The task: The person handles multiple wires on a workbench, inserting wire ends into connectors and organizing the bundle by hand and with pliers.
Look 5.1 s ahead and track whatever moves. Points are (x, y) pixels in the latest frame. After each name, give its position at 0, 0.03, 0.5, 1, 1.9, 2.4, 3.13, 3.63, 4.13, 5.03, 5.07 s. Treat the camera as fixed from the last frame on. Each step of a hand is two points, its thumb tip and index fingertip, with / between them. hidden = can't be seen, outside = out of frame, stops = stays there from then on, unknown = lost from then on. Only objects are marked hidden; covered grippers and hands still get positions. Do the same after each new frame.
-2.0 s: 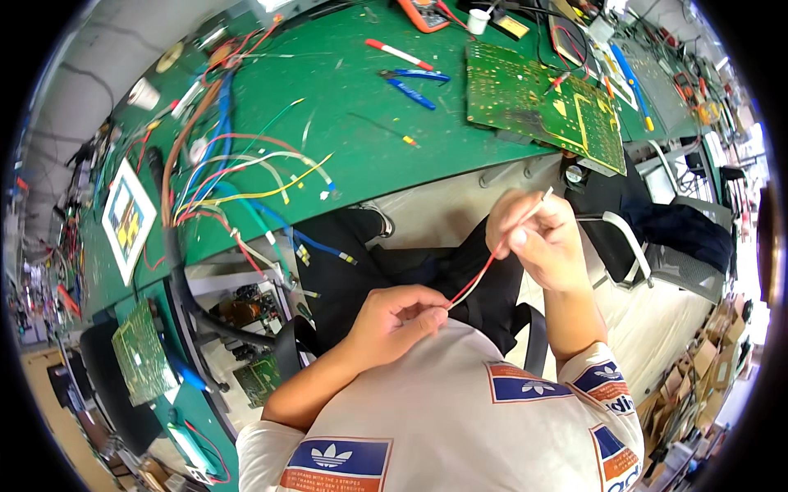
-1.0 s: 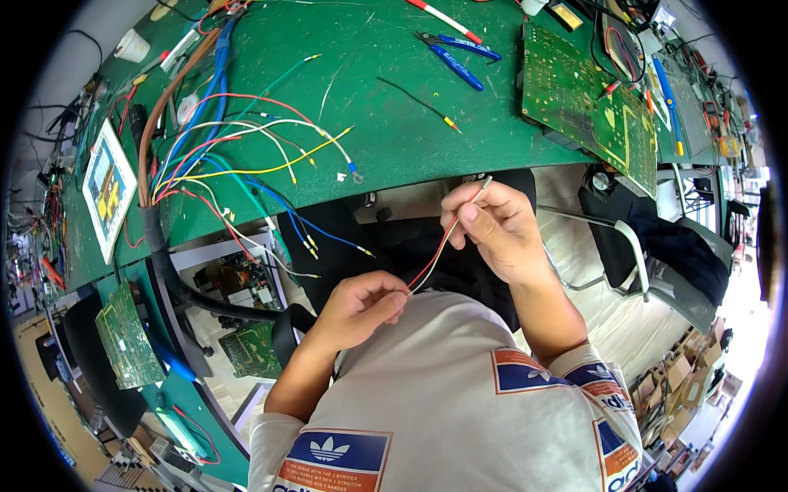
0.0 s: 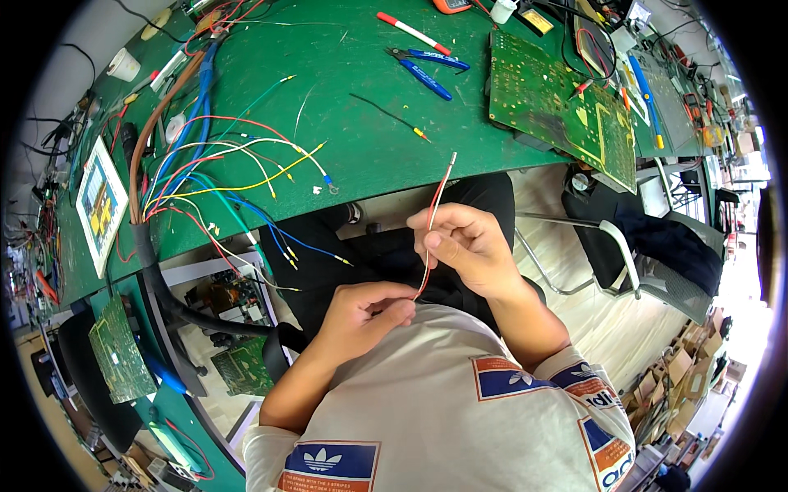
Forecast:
red and white wire pair: (431, 221) (431, 220) (430, 204) (434, 203) (434, 234) (404, 236) (332, 180) (346, 117) stops
short black wire with red tip: (392, 116) (392, 116) (392, 116) (392, 116) (392, 116) (392, 116) (383, 106) (401, 118) (339, 158) (399, 151) (403, 136)
small yellow wire sleeve: (419, 132) (419, 132) (419, 132) (419, 132) (419, 132) (419, 132) (410, 123) (417, 138) (391, 193) (276, 167) (290, 174)
left hand: (409, 307)/(414, 295) (412, 307)/(417, 296) (410, 299)/(417, 294) (416, 309)/(421, 292) (424, 297)/(430, 293) (416, 304)/(418, 295) (358, 237)/(356, 214) (367, 151)/(356, 128) (382, 195)/(381, 194) (268, 170)/(274, 162) (280, 175)/(286, 168)
right hand: (428, 240)/(412, 222) (428, 241)/(411, 224) (425, 216)/(409, 208) (440, 186)/(422, 179) (434, 252)/(423, 239) (419, 255)/(407, 238) (430, 129)/(437, 130) (431, 147)/(430, 153) (400, 206)/(406, 206) (453, 192)/(457, 193) (456, 180)/(461, 181)

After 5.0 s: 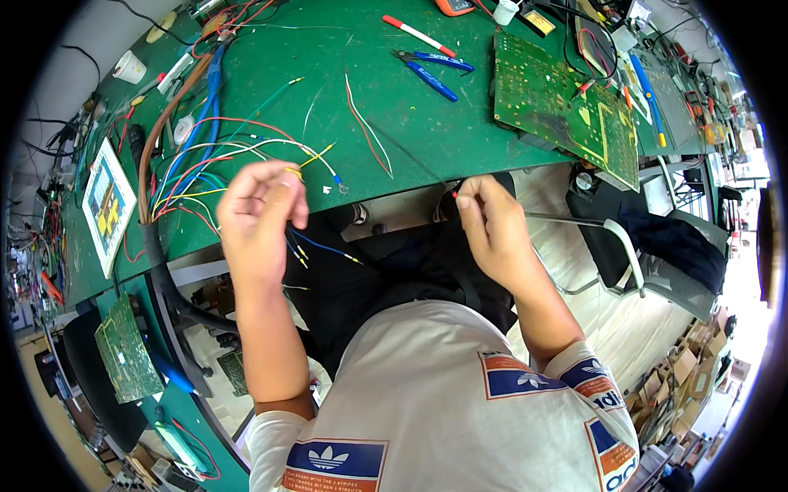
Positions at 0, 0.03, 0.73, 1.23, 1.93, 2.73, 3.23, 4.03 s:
red and white wire pair: (366, 127) (366, 127) (357, 123) (370, 111) (387, 213) (346, 283) (321, 291) (318, 295)
short black wire with red tip: (412, 157) (416, 143) (423, 93) stops
small yellow wire sleeve: (295, 173) (309, 180) (315, 217) (319, 241) (251, 301) (241, 313) (279, 312) (344, 320)
left hand: (287, 176)/(292, 169) (299, 181)/(304, 174) (335, 225)/(335, 219) (318, 244)/(323, 236) (251, 306)/(251, 295) (241, 317)/(245, 310) (288, 320)/(279, 309) (354, 331)/(345, 314)
right hand: (465, 196)/(469, 197) (468, 184)/(473, 186) (372, 148)/(388, 139) (394, 123)/(396, 129) (445, 240)/(444, 230) (419, 288)/(421, 275) (396, 297)/(396, 268) (373, 295)/(376, 277)

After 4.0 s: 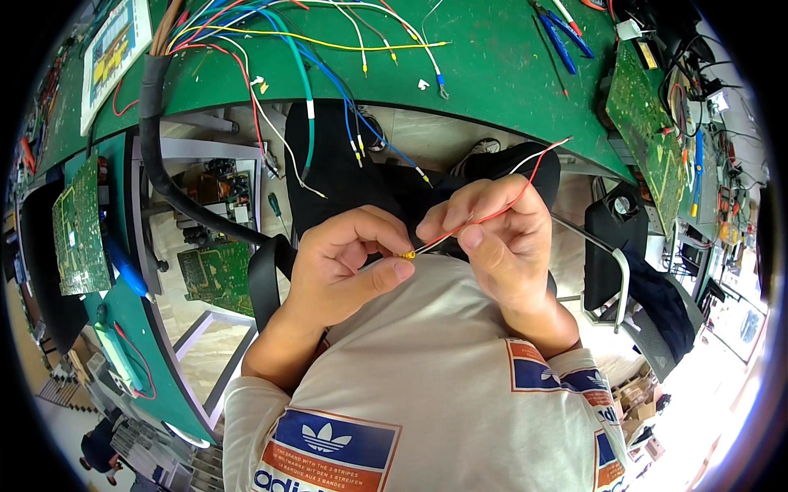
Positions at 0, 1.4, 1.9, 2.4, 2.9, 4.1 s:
red and white wire pair: (500, 209) (481, 226) (485, 226) (494, 219) (512, 210) (507, 205)
small yellow wire sleeve: (409, 255) (428, 236) (436, 237) (449, 235) stops
left hand: (406, 273)/(404, 247) (416, 250)/(416, 225) (421, 246)/(424, 222) (429, 241)/(435, 214) (431, 242)/(438, 217) (429, 242)/(434, 210)
right hand: (462, 234)/(480, 214) (433, 254)/(440, 237) (440, 249)/(443, 238) (448, 245)/(452, 232) stops

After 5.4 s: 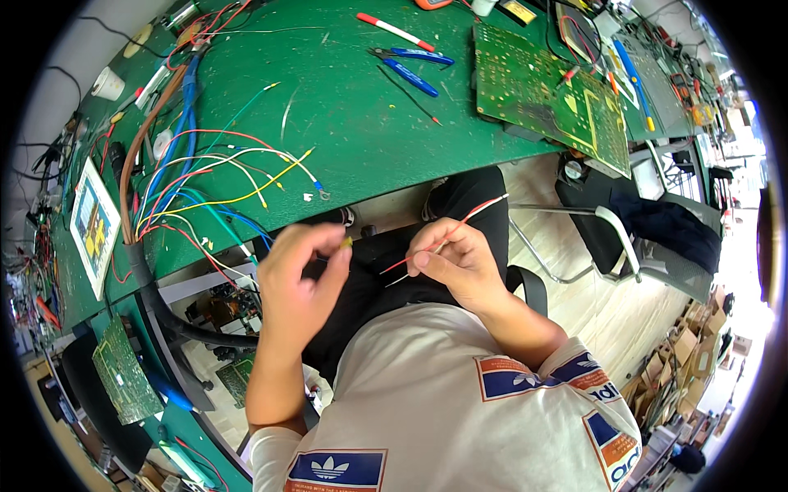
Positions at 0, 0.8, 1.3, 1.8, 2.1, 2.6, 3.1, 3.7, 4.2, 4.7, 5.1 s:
red and white wire pair: (445, 239) (428, 235) (380, 259) (382, 271) (386, 276) (380, 277) (377, 278) (359, 248) (372, 252) (383, 258) (395, 287)
small yellow wire sleeve: (346, 242) (354, 119) stops
left hand: (342, 249)/(338, 228) (387, 236)/(384, 208) (381, 249)/(385, 240) (368, 264)/(375, 255) (373, 270)/(381, 262) (358, 265)/(366, 256) (351, 259)/(358, 247) (288, 243)/(300, 230) (310, 258)/(314, 243) (324, 267)/(327, 262) (368, 314)/(362, 290)
right hand: (419, 258)/(422, 254) (398, 290)/(398, 283) (401, 305)/(400, 296) (400, 292)/(398, 276) (395, 294)/(392, 279) (393, 296)/(388, 292) (390, 300)/(384, 301) (431, 253)/(418, 249) (450, 239)/(437, 231) (460, 240)/(443, 229) (442, 264)/(430, 257)

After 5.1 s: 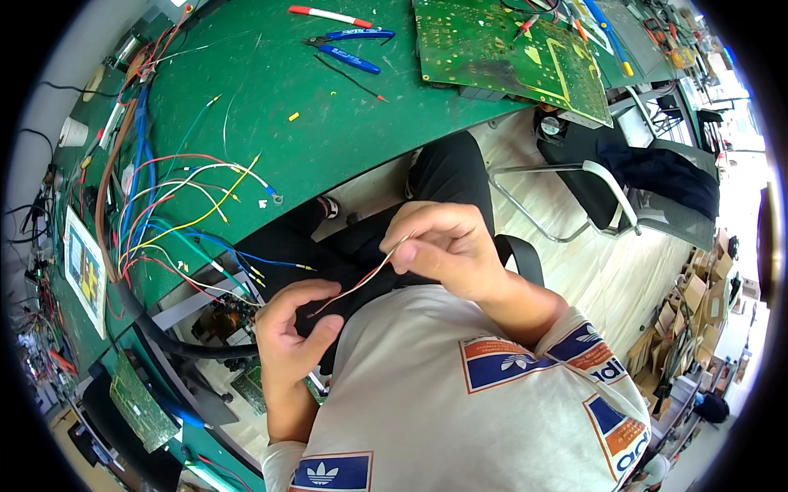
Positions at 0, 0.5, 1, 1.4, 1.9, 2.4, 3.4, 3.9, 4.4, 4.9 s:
red and white wire pair: (361, 283) (347, 290) (268, 287) (260, 152) (286, 152) stops
short black wire with red tip: (348, 77) (348, 77) (346, 82) (347, 82) (351, 99) (357, 122) (340, 174) (339, 181) (344, 200) (349, 272)
small yellow wire sleeve: (293, 117) (293, 117) (293, 117) (293, 117) (294, 116) (304, 121) (296, 167) (293, 177) (303, 196) hidden
left hand: (341, 313)/(330, 290) (340, 298)/(337, 286) (259, 300)/(250, 287) (256, 162)/(253, 157) (292, 135)/(288, 121) (297, 132)/(294, 121) (286, 175)/(287, 164) (286, 184)/(284, 171) (295, 200)/(300, 192) (351, 277)/(348, 267)
right hand: (400, 254)/(386, 248) (373, 210)/(368, 183) (386, 100)/(395, 93) (378, 97)/(383, 91) (381, 93)/(384, 85) (400, 153)/(402, 150) (394, 179)/(398, 173) (395, 186)/(396, 177) (400, 207)/(392, 195) (385, 263)/(382, 253)

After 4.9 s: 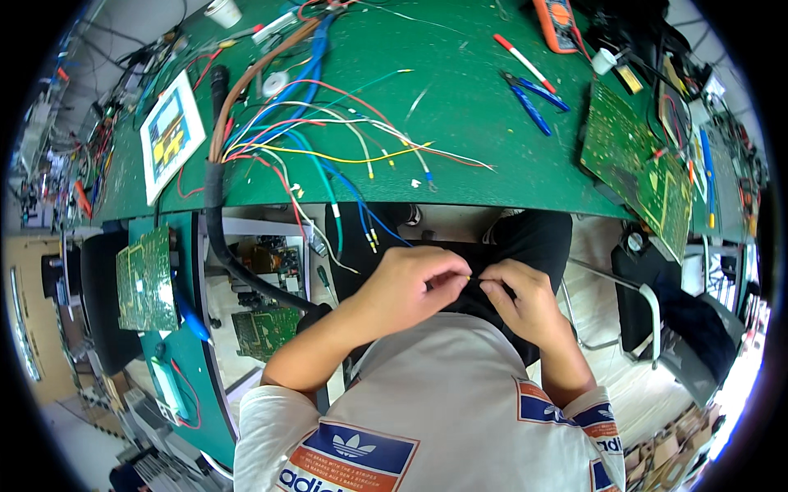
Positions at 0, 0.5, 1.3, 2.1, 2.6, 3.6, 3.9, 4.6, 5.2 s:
short black wire with red tip: (475, 278) (459, 309) (452, 307) (447, 305) (448, 297) (463, 308) (489, 303) (516, 266) (523, 262)
small yellow wire sleeve: hidden hidden hidden (461, 307) (476, 299) (502, 309) (537, 304) hidden hidden
left hand: (461, 283)/(465, 274) (447, 313)/(449, 306) (441, 312)/(443, 305) (434, 313)/(433, 304) (405, 301)/(405, 298) (409, 309)/(411, 302) (437, 304)/(440, 294) (421, 167)/(428, 152) (427, 147)/(431, 140)
right hand: (487, 287)/(490, 277) (468, 314)/(469, 310) (460, 311)/(459, 305) (463, 312)/(465, 302) (482, 303)/(483, 293) (491, 315)/(498, 303) (498, 327)/(496, 292) (523, 271)/(524, 263) (532, 265)/(530, 256)

